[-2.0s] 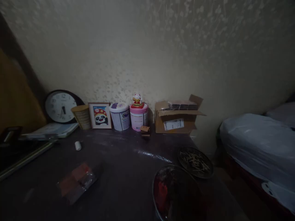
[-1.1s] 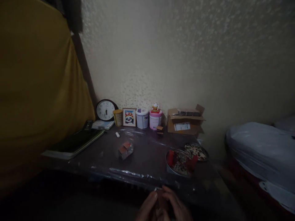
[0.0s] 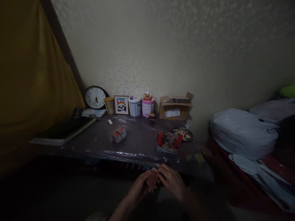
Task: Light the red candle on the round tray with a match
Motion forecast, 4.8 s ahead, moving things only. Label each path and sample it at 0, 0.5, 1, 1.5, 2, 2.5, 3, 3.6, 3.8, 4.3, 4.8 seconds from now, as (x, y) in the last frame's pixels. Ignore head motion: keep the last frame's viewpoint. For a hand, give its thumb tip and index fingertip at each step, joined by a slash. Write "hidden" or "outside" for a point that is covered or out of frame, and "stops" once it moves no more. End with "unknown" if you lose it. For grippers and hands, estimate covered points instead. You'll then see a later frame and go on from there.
small brown matchbox: (153, 179) (153, 179) (152, 182) (149, 173) (147, 172) (150, 170) (152, 163) stops
wooden matchstick: hidden hidden hidden hidden hidden hidden (161, 159) (162, 153) (161, 155) (156, 160) (156, 159)
left hand: (152, 171)/(157, 172) (152, 172)/(156, 167) (151, 172)/(157, 168) (147, 165)/(151, 162) (144, 165)/(148, 163) (146, 163)/(150, 162) (147, 164)/(149, 159) stops
right hand: (159, 174)/(156, 176) (162, 175)/(159, 176) (159, 173)/(155, 175) (158, 168)/(157, 166) (149, 181)/(150, 165) (152, 173)/(151, 168) (161, 161)/(161, 158) (166, 153)/(164, 151) (165, 157)/(162, 155) (161, 162)/(158, 160) (163, 162)/(159, 160)

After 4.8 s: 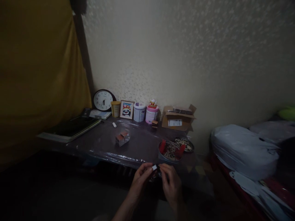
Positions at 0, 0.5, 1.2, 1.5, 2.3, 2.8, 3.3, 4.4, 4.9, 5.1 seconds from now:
small brown matchbox: (155, 168) (153, 167) (155, 172) (156, 173) (159, 173) (159, 174) stops
wooden matchstick: (159, 166) (167, 161) (179, 157) (177, 156) (172, 142) (169, 142) stops
left hand: (151, 168)/(151, 166) (150, 168)/(150, 166) (152, 171)/(153, 170) (154, 172)/(154, 172) (156, 173)/(156, 172) (156, 174)/(156, 173) stops
right hand: (165, 170)/(161, 168) (172, 165)/(168, 162) (184, 160)/(182, 162) (182, 159)/(181, 159) (176, 145)/(176, 145) (172, 144)/(172, 144) (170, 144)/(170, 143) stops

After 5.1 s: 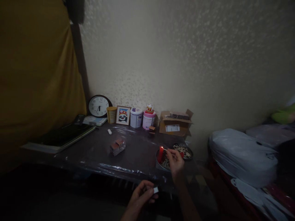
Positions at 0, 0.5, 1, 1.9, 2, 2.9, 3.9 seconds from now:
small brown matchbox: (155, 190) (155, 189) (154, 190) (156, 189) (155, 189) (150, 191) (148, 193)
wooden matchstick: (165, 149) (165, 149) (175, 150) (189, 151) (191, 151) hidden hidden
left hand: (152, 189)/(152, 187) (152, 189)/(152, 188) (151, 189)/(152, 188) (153, 187)/(153, 188) (153, 187)/(153, 188) (152, 194)/(150, 188) (144, 182)/(147, 186)

